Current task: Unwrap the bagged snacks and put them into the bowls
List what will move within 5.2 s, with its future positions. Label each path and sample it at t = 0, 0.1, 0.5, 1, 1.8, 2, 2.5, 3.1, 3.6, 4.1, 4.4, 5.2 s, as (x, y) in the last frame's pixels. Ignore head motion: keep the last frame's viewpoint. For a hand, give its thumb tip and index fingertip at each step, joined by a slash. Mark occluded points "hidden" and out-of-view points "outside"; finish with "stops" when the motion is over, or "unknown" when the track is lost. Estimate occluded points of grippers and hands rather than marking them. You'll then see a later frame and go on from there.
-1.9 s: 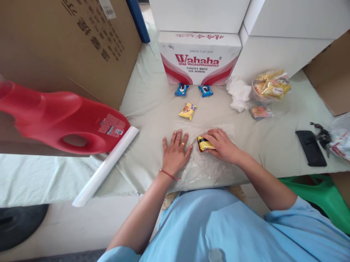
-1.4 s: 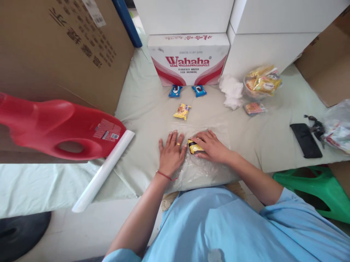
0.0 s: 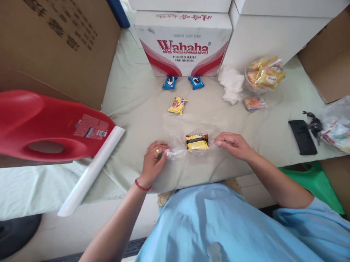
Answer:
yellow and brown snack packet: (197, 142) (197, 142) (197, 142) (193, 143) (199, 142) (199, 142) (191, 137) (193, 139) (192, 141) (195, 139) (195, 140) (191, 136)
clear plastic wrap sheet: (192, 142) (192, 137) (193, 136) (195, 133) (200, 138) (199, 138) (187, 133) (198, 140) (198, 140) (204, 141) (204, 142) (189, 134)
left hand: (168, 151)/(170, 155) (168, 146)/(168, 153) (169, 141)/(166, 152) (148, 144)/(149, 144) (192, 148)/(198, 143) (192, 148)/(197, 143) (179, 151)/(183, 142) (189, 141)/(186, 131) (181, 145)/(179, 144) (196, 156)/(202, 143) (195, 156)/(202, 144) (173, 167)/(177, 163)
right hand: (218, 143)/(216, 147) (215, 133)/(218, 143) (219, 132)/(218, 130) (193, 140)/(187, 137) (198, 122)/(202, 114) (197, 119)/(198, 120) (195, 146)/(185, 143) (196, 150)/(186, 147) (197, 157)/(188, 150) (214, 143)/(216, 132) (212, 137)/(215, 139) (185, 148)/(182, 145)

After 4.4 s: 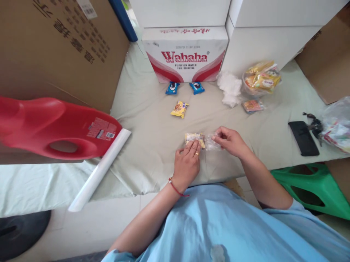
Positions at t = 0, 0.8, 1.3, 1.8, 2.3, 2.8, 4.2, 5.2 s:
yellow and brown snack packet: (195, 140) (191, 136) (197, 152) (275, 114) (265, 100) stops
clear plastic wrap sheet: (203, 142) (190, 135) (197, 152) (275, 113) (265, 100) stops
clear plastic wrap sheet: hidden hidden hidden hidden hidden hidden (233, 120) (209, 141)
crumpled white plastic wad: (231, 99) (231, 99) (231, 99) (231, 99) (231, 99) (231, 99) (233, 120) (212, 124)
left hand: (195, 156)/(203, 145) (174, 165)/(178, 162) (196, 151)/(193, 146) (186, 151)/(186, 150) (181, 163)/(183, 162) (175, 153)/(178, 151) (186, 152)/(187, 153) (196, 143)/(195, 146)
right hand: (211, 137)/(214, 140) (186, 148)/(183, 146) (205, 145)/(199, 143) (277, 114)/(273, 116) (269, 93)/(266, 94) (285, 95)/(280, 93) (236, 119)/(241, 124) (222, 144)/(223, 145)

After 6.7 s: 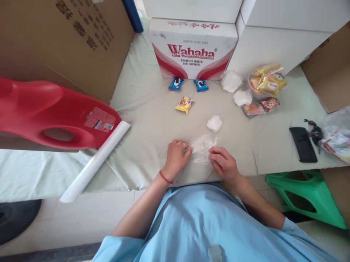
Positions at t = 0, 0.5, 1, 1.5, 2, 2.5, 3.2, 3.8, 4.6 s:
clear plastic wrap sheet: (202, 148) (198, 150) (198, 156) (185, 150) (178, 155) (181, 155) (183, 150) (197, 149) (194, 149)
crumpled white plastic wad: (214, 124) (214, 124) (214, 124) (214, 124) (214, 124) (211, 116) (225, 93) stops
left hand: (192, 147)/(190, 149) (172, 145)/(171, 144) (180, 156)/(175, 156) (171, 144)/(166, 145) (147, 141)/(143, 146) (157, 150)/(138, 144) (152, 144)/(142, 133) (184, 172)/(190, 159) (176, 146)/(173, 131)
right hand: (213, 158)/(208, 159) (234, 163)/(226, 162) (185, 143)/(181, 138) (190, 139)/(184, 141) (203, 185)/(198, 186) (217, 115)/(216, 112) (207, 138)/(206, 139) (217, 120)/(221, 120) (222, 147)/(218, 137)

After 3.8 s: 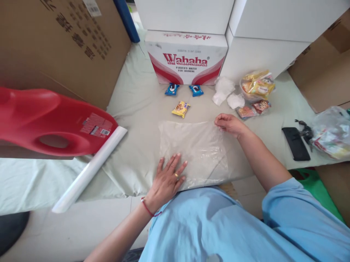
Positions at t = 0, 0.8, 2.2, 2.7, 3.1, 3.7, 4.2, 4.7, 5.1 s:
yellow snack packet: (181, 109) (181, 109) (189, 100) (188, 150) (185, 151) stops
blue snack packet: (196, 90) (196, 90) (196, 90) (196, 90) (196, 90) (194, 90) (196, 121) (187, 153) (184, 151)
left hand: (182, 176)/(187, 162) (173, 149)/(169, 135) (175, 149)/(170, 135) (176, 150)/(170, 135) (174, 149)/(169, 135) (164, 156)/(164, 143) (164, 160)/(162, 146) (167, 162)/(162, 147) (167, 162)/(161, 147)
right hand: (212, 122)/(216, 122) (218, 149)/(214, 139) (191, 95)/(190, 101) (191, 146)/(191, 141) (190, 157)/(183, 146) (196, 102)/(194, 90) (198, 112)/(198, 116) (193, 151)/(185, 142) (192, 153)/(183, 146)

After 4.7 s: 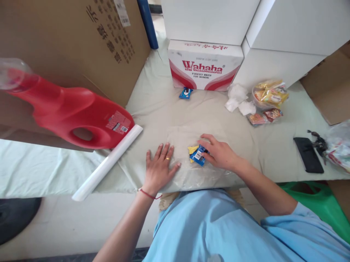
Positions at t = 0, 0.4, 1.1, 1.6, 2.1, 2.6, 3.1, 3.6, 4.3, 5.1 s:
clear plastic wrap sheet: (200, 158) (200, 158) (200, 158) (195, 157) (196, 146) (196, 142) (195, 142) (197, 140) (201, 143) (189, 141)
blue snack packet: (199, 155) (195, 152) (195, 149) (195, 147) (195, 147) (195, 147) (195, 147) (194, 146) (197, 145) (189, 140)
left hand: (178, 162)/(174, 147) (178, 162)/(173, 147) (173, 164)/(172, 150) (164, 164)/(169, 153) (176, 150)/(178, 138) (173, 141)/(173, 144) (170, 140)/(170, 141) (191, 150)/(196, 144) (196, 149)/(200, 144) (184, 135)/(164, 125)
right hand: (204, 154)/(196, 144) (203, 156)/(195, 147) (202, 155)/(194, 143) (222, 171)/(217, 170) (216, 147)/(211, 148) (219, 141)/(216, 142) (213, 136)/(209, 134) (198, 145)/(193, 142) (202, 131)/(201, 132) (191, 152)/(184, 147)

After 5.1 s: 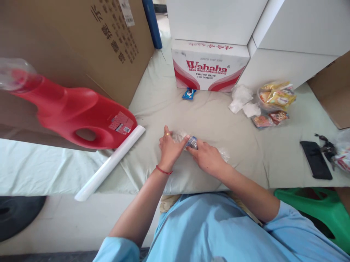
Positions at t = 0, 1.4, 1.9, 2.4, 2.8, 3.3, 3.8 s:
clear plastic wrap sheet: (192, 143) (207, 148) (201, 137) (203, 139) (210, 154) (273, 132) (269, 129)
yellow snack packet: hidden hidden hidden (202, 139) (210, 153) (273, 133) (269, 129)
blue snack packet: (192, 143) (196, 145) (199, 137) (208, 132) (210, 151) hidden hidden
left hand: (187, 137)/(167, 126) (200, 158)/(204, 149) (190, 174)/(196, 172) (190, 158)/(189, 154) (217, 156)/(210, 149) (185, 159)/(184, 158) (168, 172)/(168, 168)
right hand: (194, 154)/(187, 149) (211, 147)/(212, 148) (184, 154)/(186, 147) (208, 139)/(205, 137) (218, 156)/(216, 153) (279, 129)/(282, 132) (281, 126)/(281, 123)

